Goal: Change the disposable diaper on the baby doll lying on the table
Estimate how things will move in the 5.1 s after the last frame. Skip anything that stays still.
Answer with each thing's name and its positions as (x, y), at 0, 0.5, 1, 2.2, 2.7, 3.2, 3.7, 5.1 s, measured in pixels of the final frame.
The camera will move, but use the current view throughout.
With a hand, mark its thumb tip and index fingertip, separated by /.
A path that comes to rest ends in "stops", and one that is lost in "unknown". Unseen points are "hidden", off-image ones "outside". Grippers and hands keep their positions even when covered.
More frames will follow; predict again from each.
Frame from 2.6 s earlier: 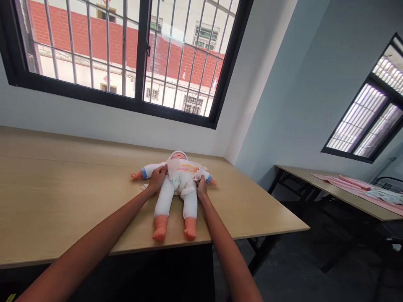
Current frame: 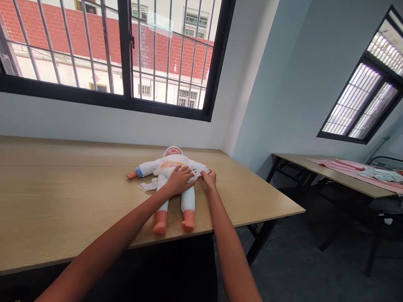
left hand: (195, 181)/(195, 180) (196, 180)/(199, 176) (194, 180)/(196, 171) (193, 180)/(194, 169) (194, 178)/(195, 167) (206, 183)/(199, 180) (207, 188)/(202, 175) (202, 187)/(202, 184)

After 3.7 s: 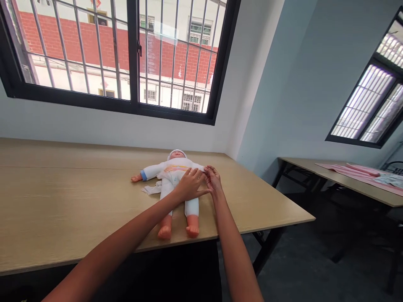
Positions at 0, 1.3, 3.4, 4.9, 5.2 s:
left hand: (211, 192)/(206, 179) (206, 192)/(206, 188) (156, 170)/(155, 175) (152, 165)/(152, 170) (154, 167)/(152, 171)
right hand: (205, 169)/(209, 168) (206, 154)/(205, 158) (157, 175)/(160, 174) (155, 176)/(160, 174) (158, 175)/(160, 170)

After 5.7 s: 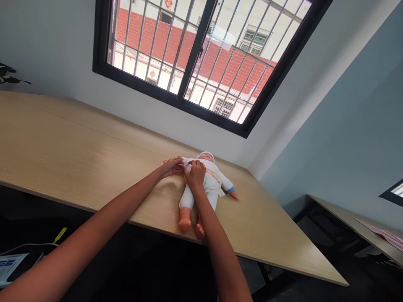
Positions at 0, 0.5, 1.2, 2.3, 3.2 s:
left hand: (185, 162)/(181, 163) (185, 162)/(182, 163) (194, 174)/(195, 167) (196, 178)/(200, 171) (195, 178)/(197, 171)
right hand: (185, 166)/(188, 164) (186, 166)/(188, 165) (205, 163)/(203, 165) (210, 172)/(209, 173) (221, 174)/(220, 172)

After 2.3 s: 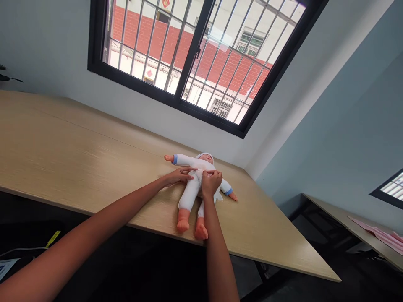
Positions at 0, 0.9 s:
right hand: (207, 172)/(207, 174) (219, 174)/(217, 172)

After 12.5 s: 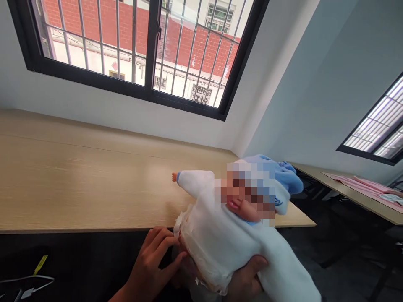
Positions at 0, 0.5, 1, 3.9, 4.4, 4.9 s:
baby doll in white outfit: hidden hidden (226, 234) hidden (187, 166) (187, 166)
white disposable diaper: (198, 262) (197, 262) (198, 263) hidden hidden (180, 242)
left hand: (182, 251)/(180, 253) (166, 226)/(168, 226) (191, 275)/(182, 272) unknown

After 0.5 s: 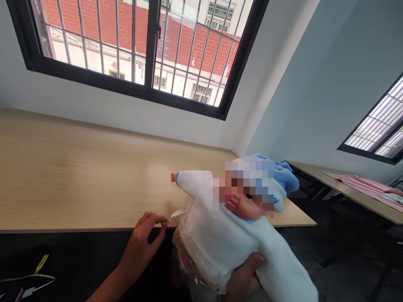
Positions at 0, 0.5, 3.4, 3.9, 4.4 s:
baby doll in white outfit: hidden (226, 233) hidden (187, 165) (187, 165)
white disposable diaper: (196, 262) (198, 262) hidden hidden (180, 242)
left hand: (166, 225)/(168, 225) (191, 274)/(182, 271) unknown

